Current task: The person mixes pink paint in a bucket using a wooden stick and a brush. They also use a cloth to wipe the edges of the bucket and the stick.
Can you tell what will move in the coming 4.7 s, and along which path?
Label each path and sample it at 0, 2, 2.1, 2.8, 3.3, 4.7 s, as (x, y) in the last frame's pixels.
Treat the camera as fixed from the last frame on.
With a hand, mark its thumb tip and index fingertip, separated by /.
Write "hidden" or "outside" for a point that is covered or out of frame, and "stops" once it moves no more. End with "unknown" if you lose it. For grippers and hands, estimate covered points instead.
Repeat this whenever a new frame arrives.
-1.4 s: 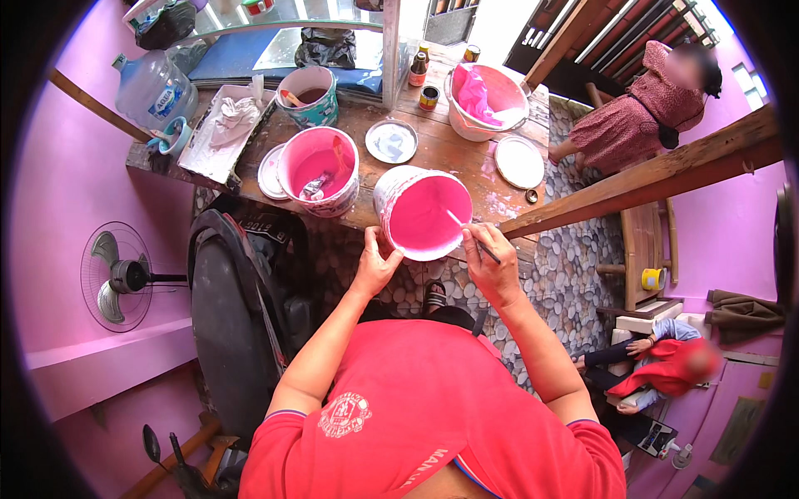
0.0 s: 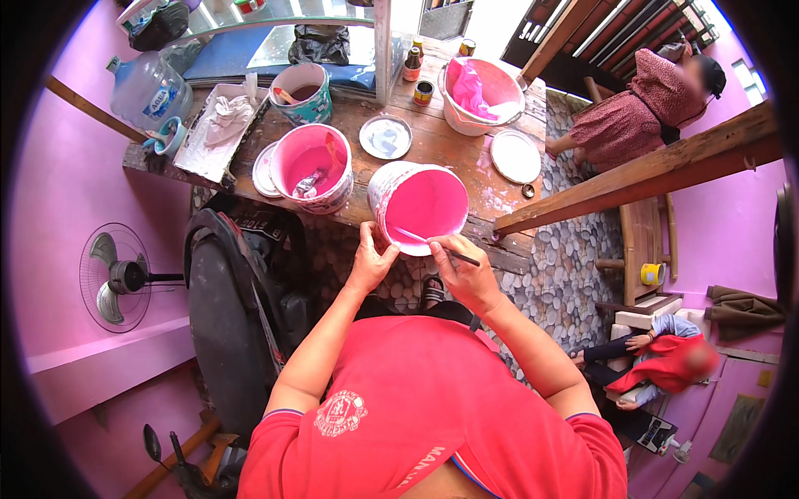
white bucket of pink paint: (421, 207) (403, 198) (403, 198) (408, 238) (398, 243) (381, 253)
long thin stirring stick: (437, 246) (454, 221) (455, 221) (465, 229) (426, 259) (429, 279)
left hand: (399, 244)/(383, 227) (379, 231)/(368, 222) (379, 230)/(368, 222) (372, 252)/(367, 252) (363, 264)/(358, 260) (346, 276)/(336, 268)
right hand: (437, 248)/(436, 243) (454, 222)/(455, 219) (454, 221)/(456, 217) (466, 226)/(467, 227) (426, 258)/(426, 254) (429, 279)/(429, 275)

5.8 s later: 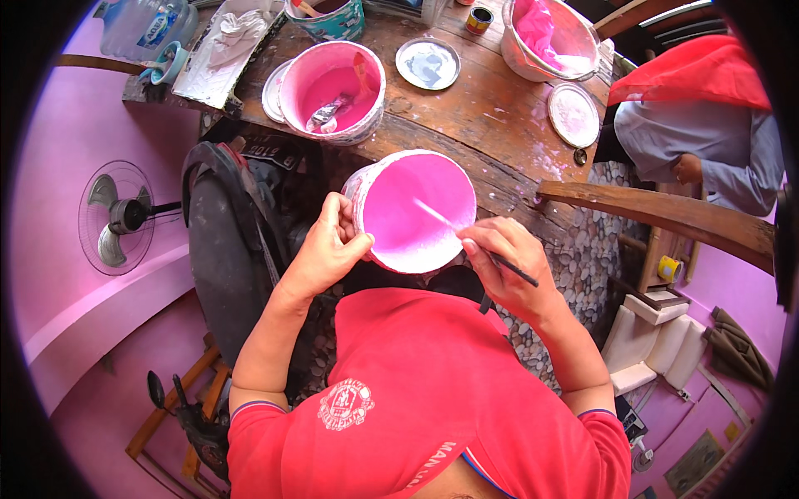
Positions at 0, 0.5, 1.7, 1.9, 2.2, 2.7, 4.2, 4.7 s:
white bucket of pink paint: (413, 211) (419, 198) (437, 178) (443, 177) (453, 165) (456, 147) (438, 130) (438, 130)
long thin stirring stick: (476, 242) (485, 241) (494, 236) (498, 232) (518, 219) (528, 172) (525, 118) (518, 119)
left hand: (368, 236)/(358, 217) (375, 228)/(365, 205) (394, 210)/(378, 189) (401, 206)/(386, 187) (413, 193)/(400, 176) (418, 168)/(406, 163) (227, 38)/(228, 49) (251, 23)/(237, 38)
right hand: (468, 244)/(471, 237) (475, 235)/(478, 232) (485, 223)/(489, 221) (490, 222)/(494, 220) (510, 206)/(511, 200) (518, 162)/(516, 154) (543, 125)/(544, 129) (561, 164)/(574, 171)

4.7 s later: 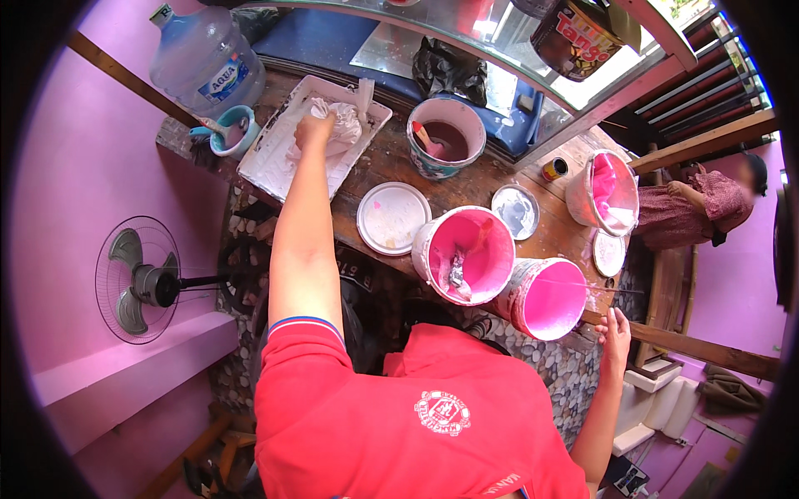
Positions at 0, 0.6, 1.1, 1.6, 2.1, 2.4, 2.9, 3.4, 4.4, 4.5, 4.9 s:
crumpled white plastic bag: (336, 124) (342, 124) (342, 123) (336, 123) (318, 105) (273, 86) (460, 389) (610, 423) (580, 366) (579, 363) (578, 355)
left hand: (336, 114)/(314, 123) (338, 115)/(325, 117) (343, 112)/(323, 108) (330, 103)/(308, 108) (298, 68)/(272, 79) (247, 28)/(219, 47) (518, 334)/(368, 289) (625, 429)/(617, 401) (596, 348)/(590, 347) (593, 343)/(588, 346) (582, 322)/(581, 334)
right hand: (610, 311)/(613, 308) (607, 322)/(607, 318) (605, 324)/(605, 320) (603, 333)/(603, 327) (599, 341)/(599, 334) (590, 345)/(591, 332) (564, 419)/(626, 354) (590, 462)/(608, 405) (570, 381)/(584, 346) (571, 378)/(581, 348) (575, 371)/(579, 346)

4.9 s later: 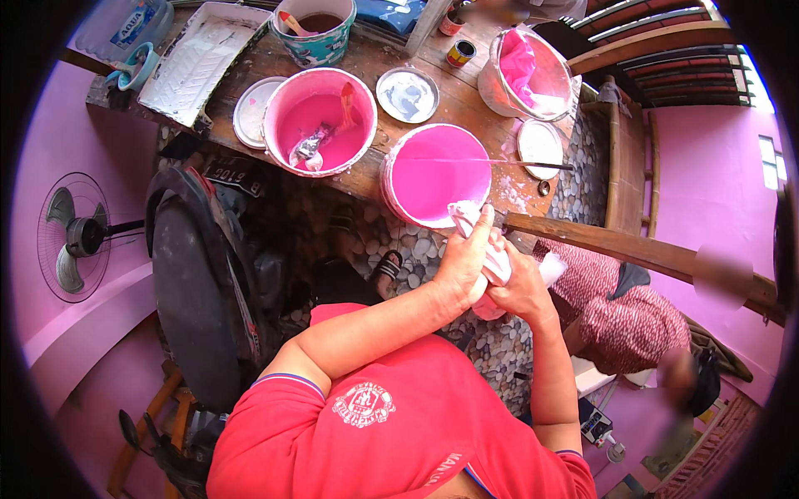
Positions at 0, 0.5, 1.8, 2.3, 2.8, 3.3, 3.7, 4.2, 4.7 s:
crumpled white plastic bag: (489, 256) (487, 245) (487, 237) stops
left hand: (486, 206)/(487, 224) (477, 203)/(478, 220) (478, 193)/(489, 213) (477, 193)/(488, 212) (470, 198)/(485, 216) (461, 199)/(483, 218) (464, 202)/(485, 217) stops
right hand: (489, 279)/(492, 245) (487, 269)/(494, 245) (486, 265)/(489, 234) (486, 266)/(488, 229) (483, 265)/(488, 238) stops

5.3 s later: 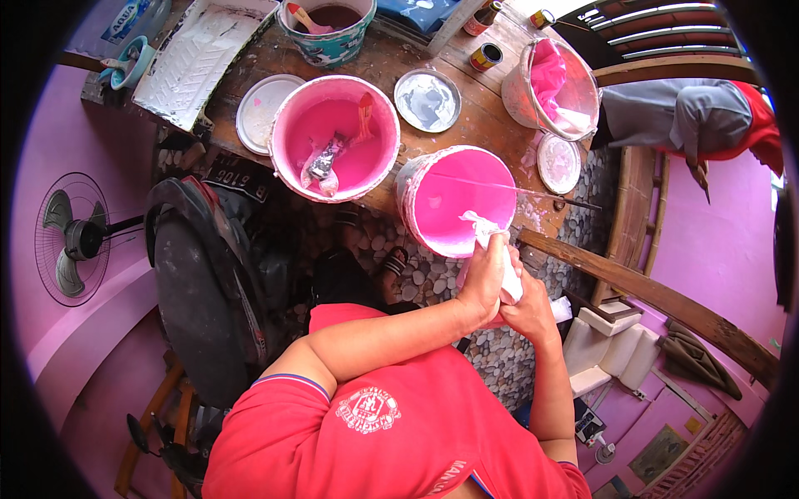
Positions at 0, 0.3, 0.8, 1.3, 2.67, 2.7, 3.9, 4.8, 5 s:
long thin stirring stick: (518, 190) (518, 190) (518, 190) (518, 190) (561, 321) (561, 326) (547, 370) (562, 306) (555, 299)
crumpled white plastic bag: (503, 264) (502, 266) (495, 276) (478, 295) (406, 299) (406, 300) (424, 292) (417, 290) (409, 309)
left hand: (501, 235)/(505, 247) (510, 236)/(510, 247) (520, 264)/(512, 265) (510, 292)/(504, 297) (432, 272)/(430, 241) (434, 272)/(432, 242) (457, 259)/(452, 247) (446, 261)/(444, 235) (437, 277)/(431, 254)
right hand: (496, 297)/(503, 263) (495, 297)/(503, 262) (487, 308)/(499, 279) (469, 333)/(480, 301) (584, 336)/(575, 322) (584, 341)/(575, 327) (559, 387)/(555, 379) (594, 336)/(583, 323) (588, 321)/(576, 306)

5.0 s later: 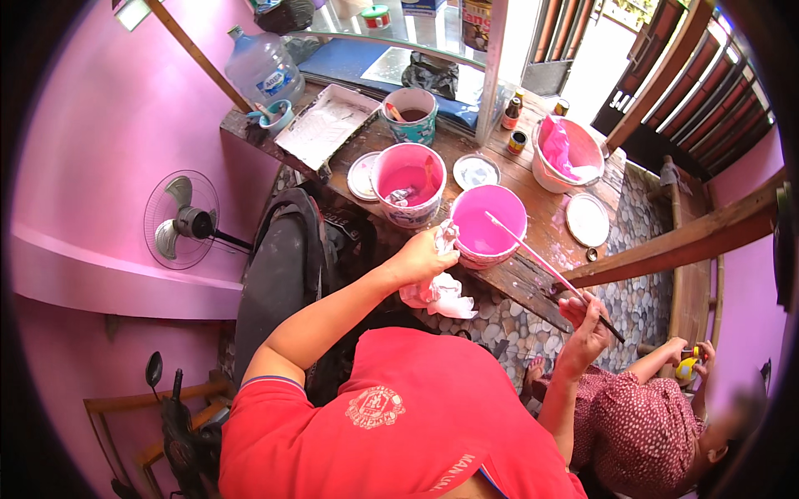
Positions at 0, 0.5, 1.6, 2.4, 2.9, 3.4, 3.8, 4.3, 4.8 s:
long thin stirring stick: (556, 274) (549, 258) (541, 250) (536, 243) (540, 247) (540, 247) (539, 246) (538, 244) (543, 250)
crumpled white plastic bag: (439, 282) (327, 200) (349, 108) (350, 119) (349, 115) (358, 115) (356, 115) stops
left hand: (459, 253)/(457, 241) (323, 154)/(316, 156) (345, 94)/(336, 94) (347, 119)/(329, 115) (346, 121)/(325, 122) (358, 117)/(327, 112) (352, 111)/(331, 112) (329, 114)/(328, 121) (331, 114)/(325, 123)
right hand: (597, 302)/(585, 293) (589, 280)/(579, 273) (574, 270)/(568, 269) (573, 259)/(566, 261) (579, 263)/(571, 263) (576, 262)/(569, 263) (573, 259)/(566, 261) (576, 259)/(568, 259) (582, 268)/(574, 267)

